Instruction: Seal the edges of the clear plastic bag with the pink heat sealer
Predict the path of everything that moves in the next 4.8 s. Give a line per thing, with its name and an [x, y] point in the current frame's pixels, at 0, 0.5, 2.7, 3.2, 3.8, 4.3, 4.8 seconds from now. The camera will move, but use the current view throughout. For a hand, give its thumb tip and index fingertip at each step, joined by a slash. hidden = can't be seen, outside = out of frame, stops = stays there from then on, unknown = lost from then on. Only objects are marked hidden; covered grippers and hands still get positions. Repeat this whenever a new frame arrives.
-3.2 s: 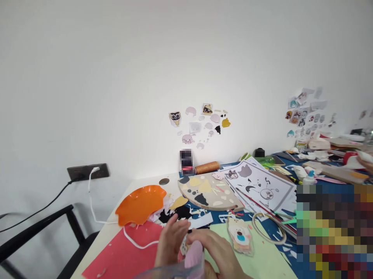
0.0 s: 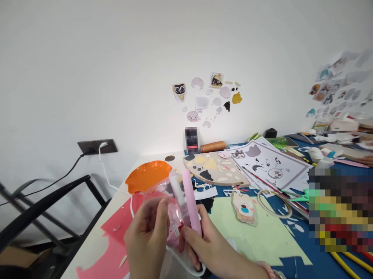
pink heat sealer: [190, 211] [195, 212] [202, 207] [200, 207] [204, 207] [204, 208] [205, 205]
clear plastic bag: [163, 208] [162, 201] [176, 197] [176, 196] [181, 190] [182, 189] [186, 185]
left hand: [167, 200]/[166, 206] [158, 197]/[160, 202] unknown
right hand: [182, 225]/[185, 222] [191, 216]/[180, 229] [204, 201]/[193, 216] [201, 202]/[193, 217] [203, 199]/[195, 216] [204, 197]/[197, 215] [207, 194]/[199, 211]

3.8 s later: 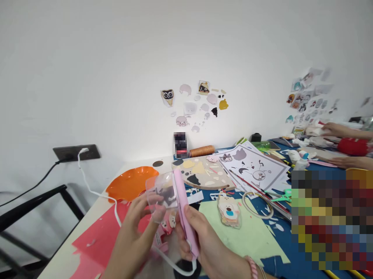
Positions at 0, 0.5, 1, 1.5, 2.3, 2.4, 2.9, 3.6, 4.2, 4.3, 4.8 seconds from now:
clear plastic bag: [163, 196] [164, 195] [168, 191] [168, 190] [155, 202] [155, 202] [158, 205] stops
pink cartoon character cutout: [169, 223] [169, 223] [161, 222] [135, 216] [147, 209] [146, 210] [147, 204] [141, 204] [142, 204] [145, 202] [142, 205]
left hand: [163, 207]/[162, 202] [166, 208]/[166, 214] [165, 220]/[172, 209] [147, 206]/[151, 194] [153, 200]/[151, 193] [153, 200]/[150, 194] [148, 198]/[151, 191] [135, 196]/[150, 190] [149, 200]/[149, 196] [150, 200]/[149, 197] [146, 200]/[149, 198]
right hand: [184, 205]/[176, 223] [185, 203]/[179, 222] [188, 199]/[181, 217] [188, 202]/[183, 218] [178, 212]/[177, 229] [178, 212]/[177, 230] [179, 210]/[177, 227] stops

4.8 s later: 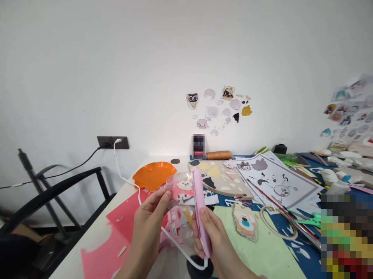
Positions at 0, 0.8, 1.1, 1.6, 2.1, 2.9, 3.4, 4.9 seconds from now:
left hand: [171, 190]/[173, 189] [177, 190]/[177, 194] [177, 193]/[177, 196] [173, 193]/[172, 196] stops
right hand: [200, 206]/[193, 220] [201, 206]/[195, 221] [200, 205]/[194, 222] [190, 216]/[185, 218] [189, 215]/[193, 218] [187, 215]/[187, 217] [199, 205]/[188, 222] [200, 206]/[196, 220]

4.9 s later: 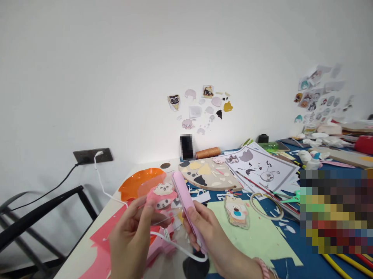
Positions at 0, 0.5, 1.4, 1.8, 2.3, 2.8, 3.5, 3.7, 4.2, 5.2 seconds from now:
clear plastic bag: [160, 200] [159, 201] [157, 200] [155, 201] [156, 202] [151, 201] [150, 180] [150, 184] [153, 179] [157, 171]
pink cartoon character cutout: [162, 196] [162, 197] [157, 196] [154, 196] [158, 198] [151, 196] [151, 176] [152, 179] [153, 174] [155, 167]
left hand: [155, 197]/[156, 201] [162, 197]/[164, 210] [157, 197]/[157, 217] [154, 195]/[154, 217] [160, 196]/[159, 217] [149, 190]/[141, 216] [151, 171]/[158, 166] [153, 173]/[161, 166] [152, 168]/[158, 163] [156, 163]/[158, 154]
right hand: [187, 206]/[186, 221] [186, 208]/[184, 222] [195, 200]/[186, 215] [191, 204]/[187, 221] [188, 204]/[188, 221] [185, 209]/[183, 223] [188, 204]/[186, 220] [186, 205]/[186, 221] [190, 206]/[186, 222] [187, 212]/[180, 224]

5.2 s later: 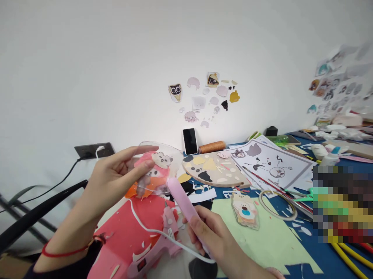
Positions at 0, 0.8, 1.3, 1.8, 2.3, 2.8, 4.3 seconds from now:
pink heat sealer: [190, 214] [191, 208] [192, 213] [198, 208] [196, 206] [204, 206] [204, 205]
clear plastic bag: [157, 170] [158, 172] [158, 170] [161, 172] [165, 173] [167, 173] [177, 176]
pink cartoon character cutout: [155, 166] [156, 167] [157, 166] [161, 167] [166, 168] [166, 167] [178, 171]
right hand: [193, 217]/[184, 227] [193, 215]/[190, 228] [195, 213]/[186, 225] [197, 206]/[193, 220] [197, 210]/[190, 219] [207, 205]/[197, 217] [208, 206]/[195, 216]

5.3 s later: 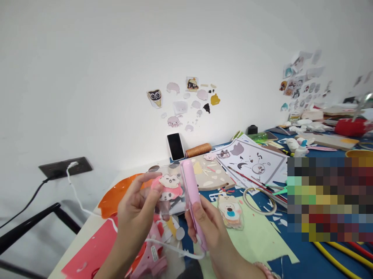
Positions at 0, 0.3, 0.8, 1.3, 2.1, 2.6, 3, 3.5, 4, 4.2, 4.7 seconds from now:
pink heat sealer: [194, 203] [194, 202] [194, 203] [193, 203] [192, 207] [190, 209] [192, 207] [188, 212] [192, 210] [190, 213] [189, 211]
clear plastic bag: [166, 191] [166, 191] [166, 192] [166, 193] [162, 194] [157, 193] [154, 189] [157, 193] [162, 194] [159, 194] [149, 185]
pink cartoon character cutout: [167, 188] [166, 188] [165, 190] [166, 190] [163, 189] [156, 188] [152, 185] [156, 189] [161, 190] [159, 190] [146, 182]
left hand: [162, 181]/[161, 178] [166, 182]/[165, 176] [172, 185]/[166, 185] [174, 184]/[170, 183] [171, 182]/[166, 182] [163, 181]/[159, 181] [157, 181]/[149, 188] [163, 181]/[158, 182] [169, 184]/[165, 181] [165, 182]/[162, 181] [151, 175]/[146, 178]
right hand: [192, 201]/[188, 217] [193, 201]/[192, 218] [193, 200]/[191, 217] [194, 197]/[188, 214] [191, 200]/[187, 216] [192, 205]/[182, 225] [196, 198]/[185, 220] [187, 208]/[184, 220] [189, 202]/[186, 217] [192, 204]/[184, 221] [192, 204]/[181, 220]

